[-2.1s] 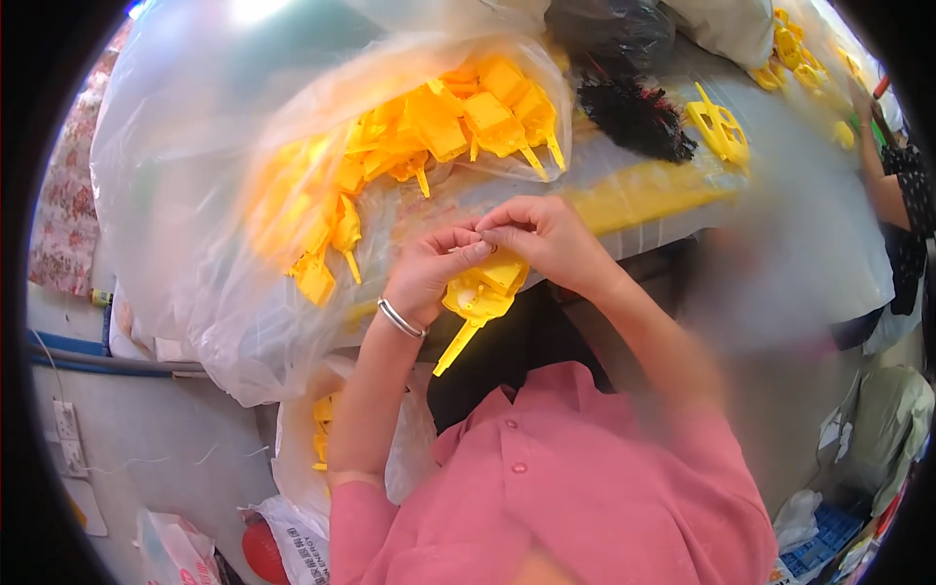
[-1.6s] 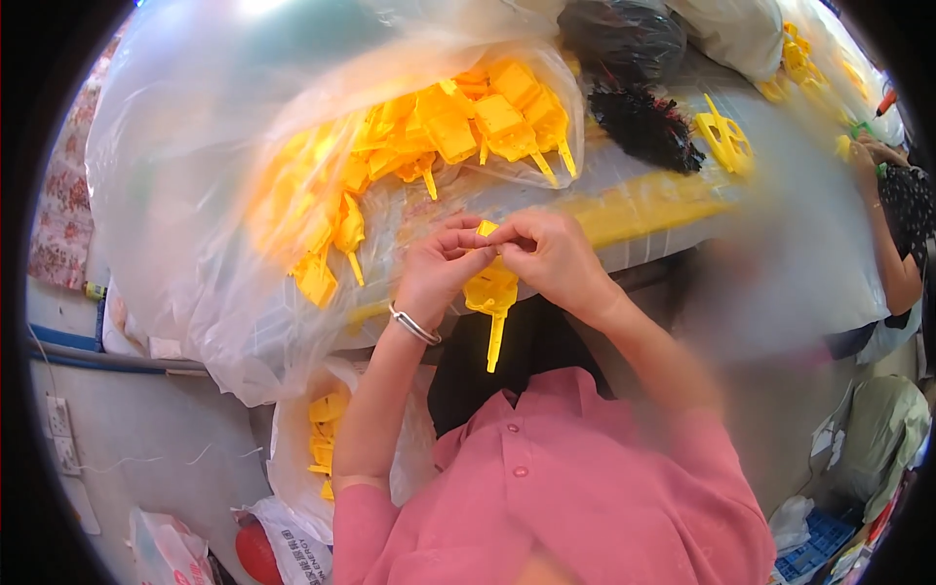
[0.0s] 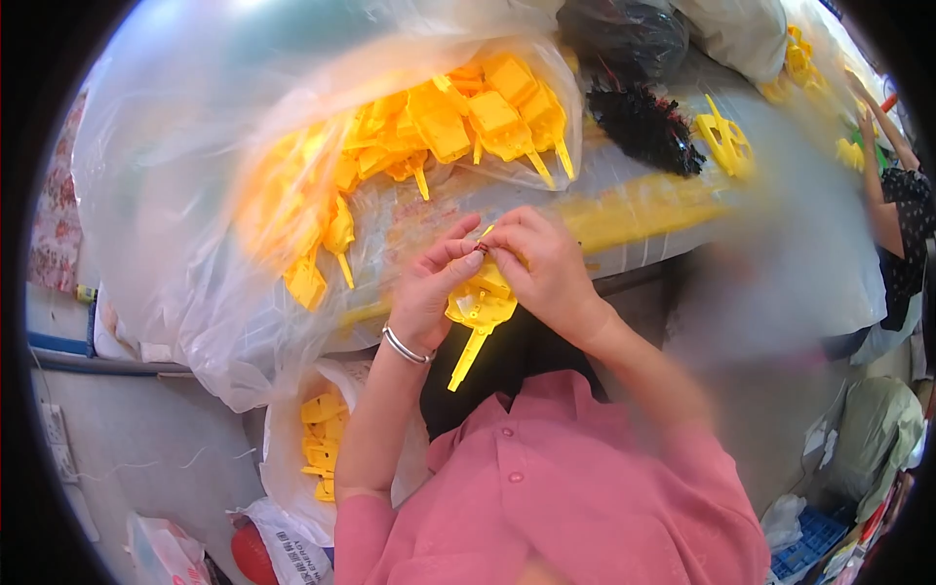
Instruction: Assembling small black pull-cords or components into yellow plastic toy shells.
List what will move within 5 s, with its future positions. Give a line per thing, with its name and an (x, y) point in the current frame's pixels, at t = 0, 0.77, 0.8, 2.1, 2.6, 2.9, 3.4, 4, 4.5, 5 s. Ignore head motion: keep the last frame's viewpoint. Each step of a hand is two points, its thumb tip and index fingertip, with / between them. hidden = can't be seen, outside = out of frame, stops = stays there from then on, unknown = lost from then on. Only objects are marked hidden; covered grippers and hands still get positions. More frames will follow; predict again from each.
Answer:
yellow plastic toy shell: (480, 300) (483, 286) (486, 287) (500, 314) (471, 331) (333, 434) hidden hidden hidden hidden
yellow plastic toy shell: hidden hidden hidden hidden hidden hidden (571, 77) (506, 297) (521, 277) (443, 254)
small black component with red and black wires: (481, 247) (477, 242) (480, 243) (501, 252) (464, 265) hidden hidden hidden hidden hidden
small black component with red and black wires: hidden hidden hidden hidden hidden hidden hidden hidden (593, 214) (506, 262)
left hand: (479, 262)/(483, 252) (467, 255)/(475, 250) (470, 256)/(478, 252) (488, 265)/(507, 259) (465, 293)/(482, 289) (315, 414)/(322, 412) (403, 312)/(432, 299) (493, 307)/(499, 264) (514, 288)/(533, 283) (451, 264)/(460, 260)
right hand: (496, 252)/(497, 247) (526, 270)/(524, 255) (529, 257)/(528, 235) (518, 224)/(515, 219) (472, 243)/(471, 240) (455, 143)/(453, 120) (604, 63)/(604, 54) (659, 140)/(671, 131) (598, 224)/(598, 206) (560, 279)/(556, 260)

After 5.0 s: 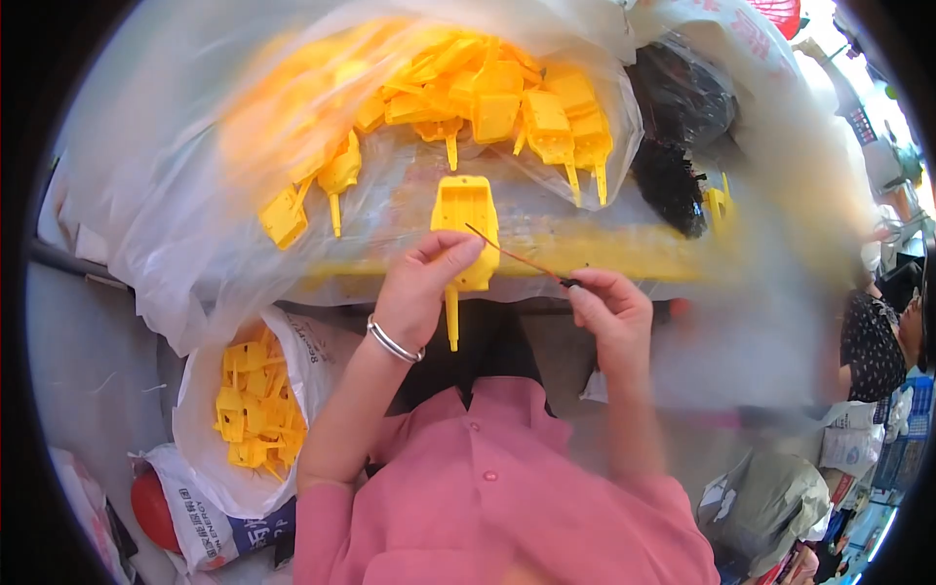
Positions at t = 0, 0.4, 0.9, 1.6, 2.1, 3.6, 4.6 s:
yellow plastic toy shell: (464, 231) (492, 263) (464, 235) (474, 241) (478, 236) (478, 240) hidden
small black component with red and black wires: (524, 260) (532, 255) (537, 276) (514, 284) (516, 283) (506, 245) (505, 244)
left hand: (473, 244)/(477, 242) (502, 279)/(509, 269) (482, 265)/(483, 257) (497, 286)/(494, 281) (500, 287)/(496, 283) (491, 279)/(455, 225) unknown
right hand: (573, 293)/(573, 274) (555, 286)/(559, 266) (579, 301)/(575, 283) (526, 292)/(530, 281) (528, 294)/(533, 289) (511, 256)/(519, 254) (511, 254)/(520, 254)

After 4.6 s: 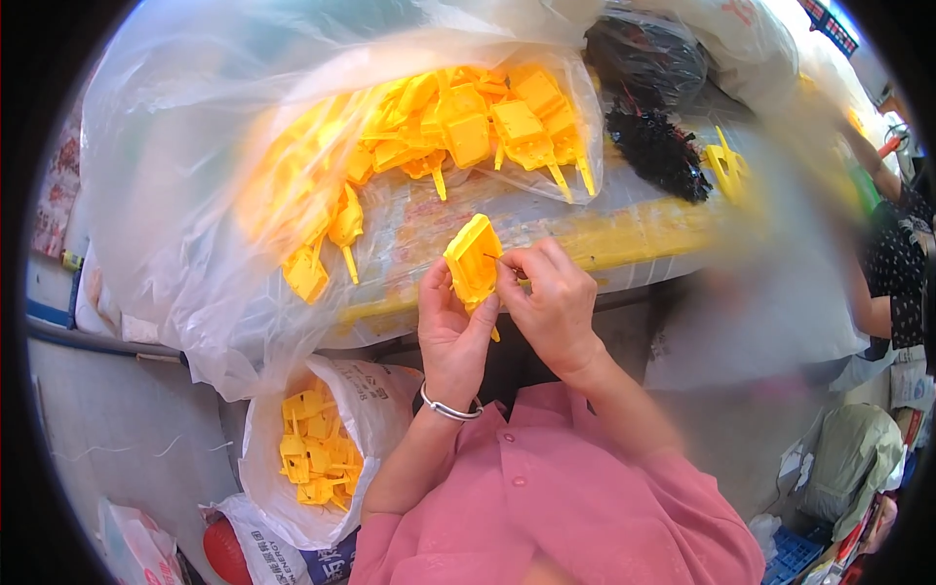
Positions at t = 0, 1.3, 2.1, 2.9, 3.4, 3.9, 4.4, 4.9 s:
yellow plastic toy shell: hidden (510, 261) (501, 288) (495, 356) (495, 353) (481, 352) (502, 358) (492, 362)
small black component with red and black wires: (497, 260) hidden hidden hidden hidden hidden hidden (495, 320)
right hand: (506, 268)/(513, 267) (531, 245)/(532, 227) (479, 292)/(482, 284) (486, 328)/(494, 322) (499, 307)/(503, 298) (488, 324)/(491, 320) (492, 325)/(496, 318) (499, 332)/(495, 318)

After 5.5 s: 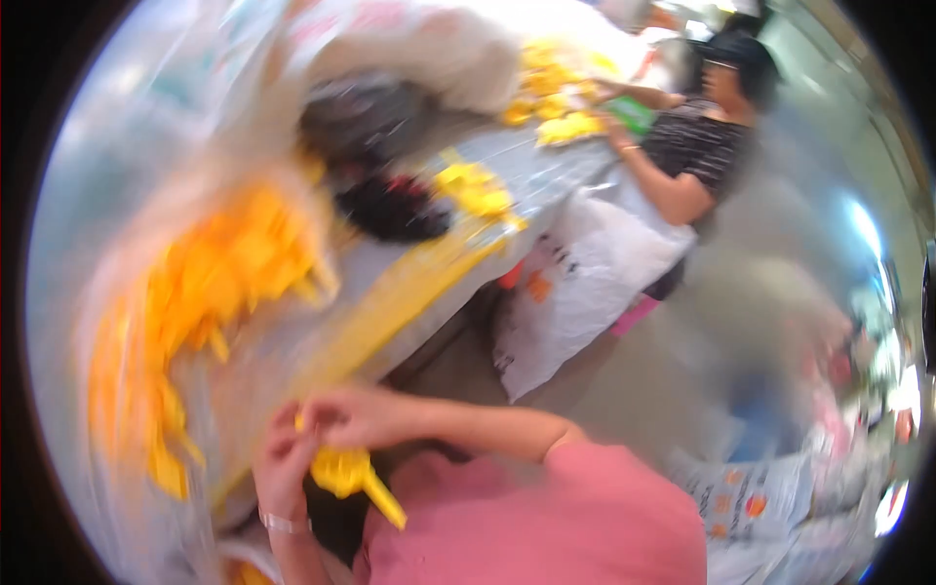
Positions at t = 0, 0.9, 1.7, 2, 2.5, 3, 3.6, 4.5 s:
yellow plastic toy shell: (339, 465) (315, 436) (300, 426) (291, 432) (304, 441) (290, 419) (319, 427) (322, 427)
small black component with red and black wires: (310, 420) (295, 400) (276, 402) (281, 406) (276, 404) (299, 414) (281, 396) (276, 392)
left hand: (314, 439)/(311, 434) (294, 408)/(296, 399) (276, 407)/(272, 398) (280, 411)/(272, 403) (277, 415)/(277, 406) (283, 413)/(280, 408) (282, 405)/(285, 391) (290, 412)/(304, 401)
right hand: (322, 436)/(315, 431) (305, 392)/(300, 384) (289, 405)/(286, 398) (292, 408)/(289, 400) (292, 405)/(285, 399) (302, 405)/(307, 415) (292, 392)/(285, 386) (273, 369)/(274, 365)

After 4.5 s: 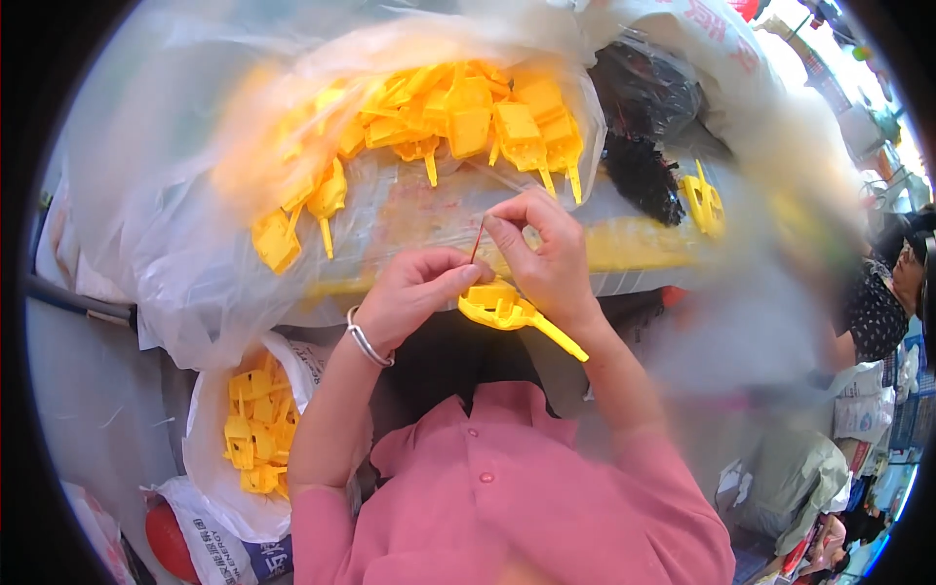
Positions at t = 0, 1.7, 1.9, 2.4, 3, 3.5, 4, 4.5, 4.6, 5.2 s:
yellow plastic toy shell: (519, 136) (458, 218) (485, 248) (514, 227) (437, 220) (488, 220) (480, 229) (457, 232) stops
small black component with red and black wires: hidden hidden (667, 161) (608, 195) (493, 268) (502, 268) (511, 268) (522, 259) (513, 256) (480, 228)
left hand: (476, 272)/(489, 271) (445, 240)/(451, 210) (470, 267)/(463, 222) (487, 243)/(505, 240) (429, 241)/(434, 235) (506, 265)/(505, 257) (500, 267)/(501, 266) (457, 256)/(437, 210) (457, 260)/(427, 212) (471, 270)/(431, 227)
right hand: (494, 224)/(498, 222) (586, 219)/(589, 208) (676, 169)/(681, 161) (526, 253)/(528, 238) (543, 277)/(545, 255) (518, 278)/(519, 253) (519, 277)/(523, 269) (533, 268)/(537, 264) (526, 265)/(531, 260) (494, 241)/(499, 236)

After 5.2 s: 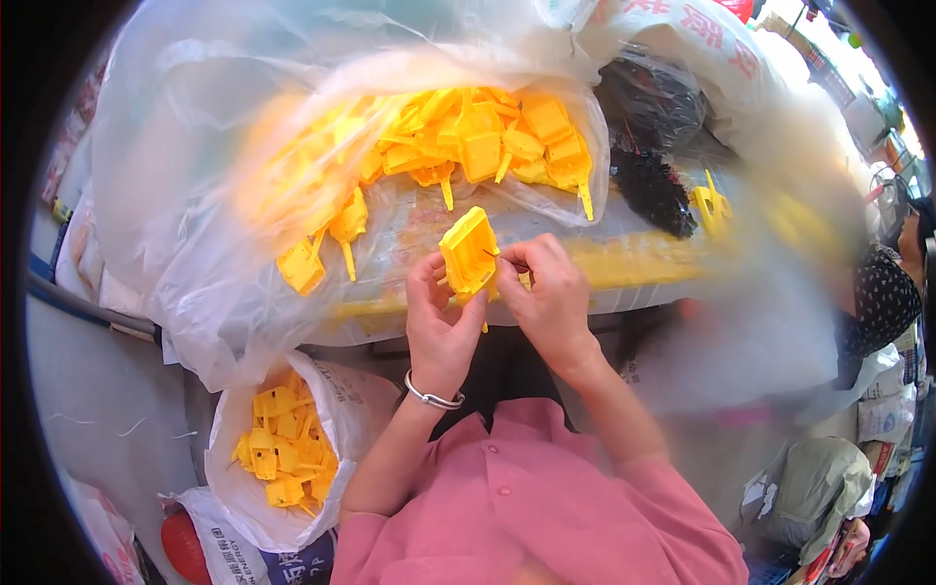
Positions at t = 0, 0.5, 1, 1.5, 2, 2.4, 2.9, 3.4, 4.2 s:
yellow plastic toy shell: (469, 254) (479, 260) (481, 261) (500, 266) (518, 284) (497, 277) (493, 290) (501, 309) (506, 316)
small black component with red and black wires: (493, 253) (495, 254) (497, 252) (507, 254) (522, 277) (514, 268) (504, 258) (495, 249) (489, 268)
left hand: (486, 292)/(447, 253) (490, 297)/(457, 258) (490, 298)/(460, 259) (494, 302)/(483, 267) (494, 261)/(495, 254) (479, 236)/(481, 236) (469, 226)/(478, 227) (492, 287)/(489, 277) (481, 292)/(490, 282)
right hand: (507, 264)/(511, 260) (510, 264)/(515, 259) (510, 263)/(514, 258) (513, 263)/(519, 250) (518, 281)/(520, 254) (501, 273)/(507, 244) (497, 264)/(499, 246) (497, 261)/(498, 254) (490, 281)/(490, 277)

